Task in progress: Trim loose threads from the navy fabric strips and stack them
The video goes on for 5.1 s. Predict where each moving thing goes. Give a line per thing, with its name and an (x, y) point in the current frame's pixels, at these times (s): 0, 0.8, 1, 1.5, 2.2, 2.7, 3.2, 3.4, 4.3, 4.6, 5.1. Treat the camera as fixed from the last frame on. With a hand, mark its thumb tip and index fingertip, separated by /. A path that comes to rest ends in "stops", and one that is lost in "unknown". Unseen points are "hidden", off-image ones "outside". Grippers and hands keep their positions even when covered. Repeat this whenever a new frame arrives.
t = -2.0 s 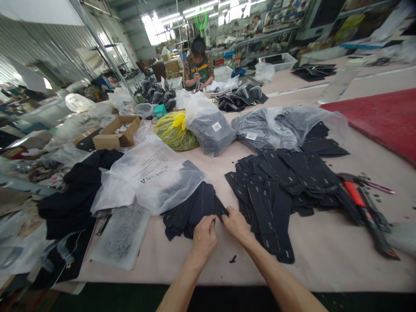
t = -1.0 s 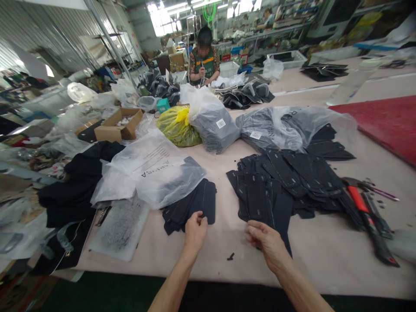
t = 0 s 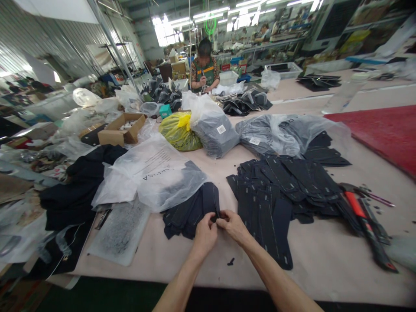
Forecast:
navy fabric strip: (213, 202) (217, 207) (226, 206) (224, 212) (221, 214) (224, 216) (235, 216) (263, 209) (270, 208) (270, 208) hidden
navy fabric strip: hidden hidden hidden hidden hidden hidden hidden hidden (284, 241) (281, 237) (261, 250)
left hand: (215, 225)/(216, 215) (213, 208)/(214, 214) (212, 211)/(213, 216) (220, 210)/(220, 221) (216, 224)/(219, 225) (221, 236)/(227, 236) (181, 223)/(186, 219) (191, 226)/(196, 224) (222, 219)/(224, 221) (233, 222)/(235, 224) (251, 217)/(256, 212)
right hand: (220, 220)/(218, 213) (223, 220)/(220, 215) (230, 217)/(227, 219) (231, 228)/(230, 230) (227, 236)/(225, 238) (227, 239)/(227, 244) (250, 243)/(247, 243) (262, 237)/(260, 237) (264, 207)/(275, 200) (268, 202)/(272, 197) (259, 223)/(253, 222)

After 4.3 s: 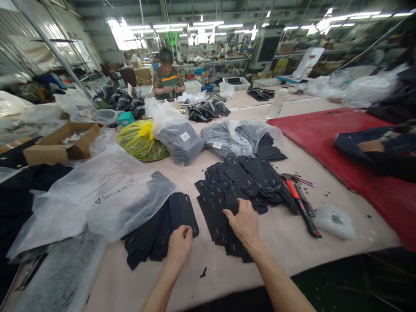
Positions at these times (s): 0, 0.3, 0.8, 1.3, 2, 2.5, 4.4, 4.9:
navy fabric strip: (244, 238) (243, 234) (223, 255) (216, 242) (243, 234) hidden hidden hidden
small stack of navy fabric strips: hidden hidden hidden hidden (216, 221) (223, 210) (193, 221) (188, 259)
left hand: (189, 231)/(193, 232) (200, 231)/(203, 233) (212, 224)/(217, 218) (202, 232)/(207, 229) (207, 235)/(207, 243) unknown
right hand: (226, 209)/(235, 200) (230, 203)/(233, 197) (219, 228)/(215, 228) (215, 241)/(213, 241) (241, 218)/(252, 209) (234, 200)/(237, 189) (203, 219)/(201, 223) (196, 246)/(193, 249)

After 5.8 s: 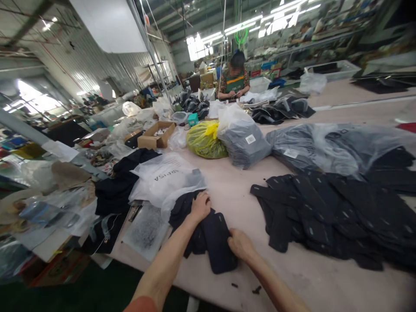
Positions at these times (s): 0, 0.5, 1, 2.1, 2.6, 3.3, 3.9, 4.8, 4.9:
small stack of navy fabric strips: (218, 243) (228, 243) (266, 226) (265, 232) stops
navy fabric strip: hidden hidden (222, 242) (230, 245) (278, 212) (273, 214) hidden hidden hidden
navy fabric strip: hidden hidden hidden hidden (221, 241) (218, 234) (200, 239) (213, 236) (216, 237)
left hand: (209, 202)/(212, 199) (216, 232)/(220, 222) (213, 231)/(217, 222) (220, 254)/(224, 250) (216, 252)/(216, 247) (224, 251)/(218, 245) (198, 251)/(200, 249) (213, 251)/(216, 252) (216, 254)/(221, 251)
right hand: (233, 240)/(228, 240) (236, 243)/(231, 243) (269, 229)/(269, 222) (236, 246)/(233, 246) (266, 224)/(266, 214) (226, 244)/(217, 242) (221, 247)/(217, 243) (224, 254)/(222, 258) (224, 253)/(223, 258)

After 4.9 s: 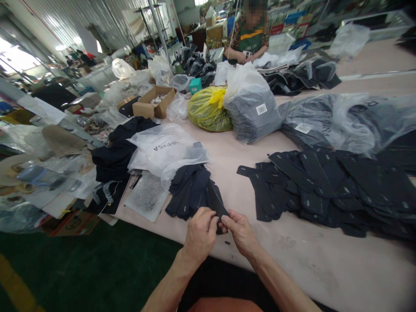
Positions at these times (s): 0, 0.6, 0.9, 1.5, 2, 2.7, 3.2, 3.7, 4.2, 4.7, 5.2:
navy fabric strip: (215, 203) (214, 204) (238, 185) (267, 178) stops
navy fabric strip: hidden hidden (218, 207) (215, 206) (219, 201) (216, 211) (217, 216) (236, 203) (249, 202) (228, 205) (243, 199)
left hand: (213, 217)/(218, 215) (200, 209)/(203, 211) (157, 220)/(160, 213) (161, 247)/(166, 239) (161, 245)/(163, 238) (185, 219)/(189, 215) (188, 230)/(195, 223) (184, 244)/(187, 239) (227, 263)/(237, 253) (219, 264)/(227, 255) (170, 257)/(179, 256)
right hand: (221, 217)/(220, 220) (222, 216)/(222, 222) (248, 205)/(249, 209) (217, 218)/(224, 210) (222, 209)/(223, 212) (226, 230)/(217, 210) (226, 232)/(220, 211) (243, 218)/(241, 201) (256, 218)/(254, 205) (238, 218)/(235, 211) (244, 222)/(239, 212)

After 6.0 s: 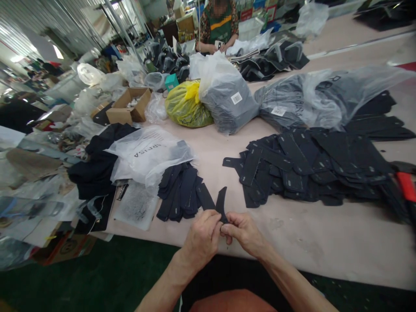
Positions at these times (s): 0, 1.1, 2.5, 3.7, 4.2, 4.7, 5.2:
navy fabric strip: (221, 205) (208, 222) (240, 241) (274, 196) stops
navy fabric strip: (205, 198) (205, 198) (205, 198) (207, 206) (252, 171) stops
left hand: (218, 225)/(225, 222) (190, 201)/(190, 211) (180, 215)/(183, 215) (169, 233)/(173, 234) (187, 197)/(184, 195) (178, 201)/(185, 197) (182, 200)/(183, 195)
right hand: (223, 229)/(226, 234) (222, 245)/(217, 238) (229, 215)/(228, 219) (214, 209)/(216, 210) (266, 178)/(272, 177) (203, 205)/(202, 204) (192, 177)/(193, 181)

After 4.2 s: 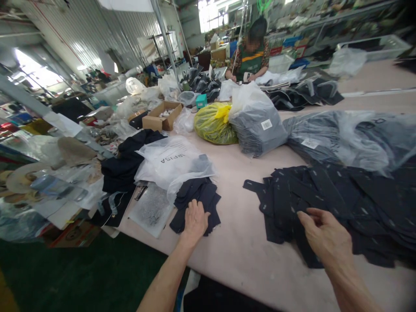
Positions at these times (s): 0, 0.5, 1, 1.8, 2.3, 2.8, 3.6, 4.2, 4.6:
pair of navy fabric strips: (208, 201) (208, 201) (208, 204) (242, 209) (249, 221) (247, 240) (255, 242) (277, 202) (277, 202)
left hand: (206, 211)/(203, 209) (197, 213)/(203, 211) (200, 214)/(201, 208) (211, 211)/(212, 215) (249, 230)/(247, 232) (239, 226)/(241, 226) (255, 245)/(249, 231) (214, 218)/(207, 211) (211, 220)/(211, 214)
right hand: (299, 212)/(304, 212) (224, 225)/(222, 223) (212, 192)/(212, 197) (257, 211)/(256, 211) (253, 220)/(245, 215) (254, 226)/(248, 220) (255, 223)/(251, 223) (262, 206)/(261, 201) (222, 204)/(214, 191)

